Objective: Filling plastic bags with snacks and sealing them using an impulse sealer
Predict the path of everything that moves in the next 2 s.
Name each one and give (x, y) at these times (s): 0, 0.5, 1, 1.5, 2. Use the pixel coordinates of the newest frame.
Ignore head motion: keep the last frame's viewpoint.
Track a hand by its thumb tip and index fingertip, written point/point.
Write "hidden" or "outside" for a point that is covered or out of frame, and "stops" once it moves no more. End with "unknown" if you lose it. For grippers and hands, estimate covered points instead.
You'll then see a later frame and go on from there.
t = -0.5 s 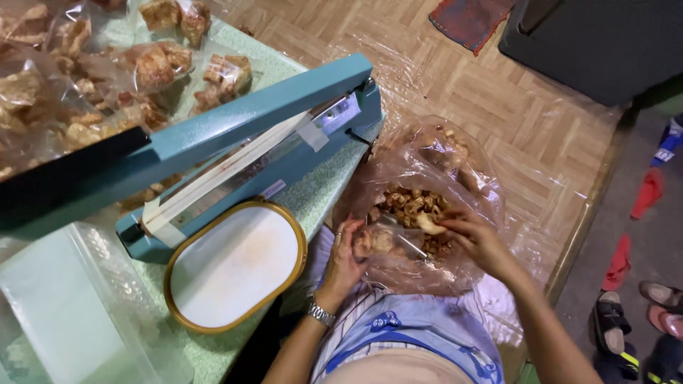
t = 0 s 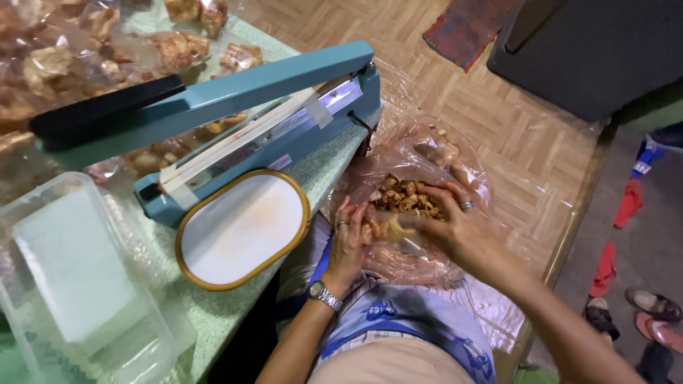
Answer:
small clear plastic snack bag: (386, 229) (389, 225) (380, 253) (237, 229) (212, 222)
left hand: (373, 233)/(367, 202) (378, 230)/(372, 208) (385, 297)/(378, 224) (216, 268)/(205, 215) (193, 235)/(195, 196)
right hand: (424, 235)/(418, 228) (405, 229)/(408, 225) (389, 297)/(391, 202) (259, 247)/(264, 177) (229, 234)/(219, 200)

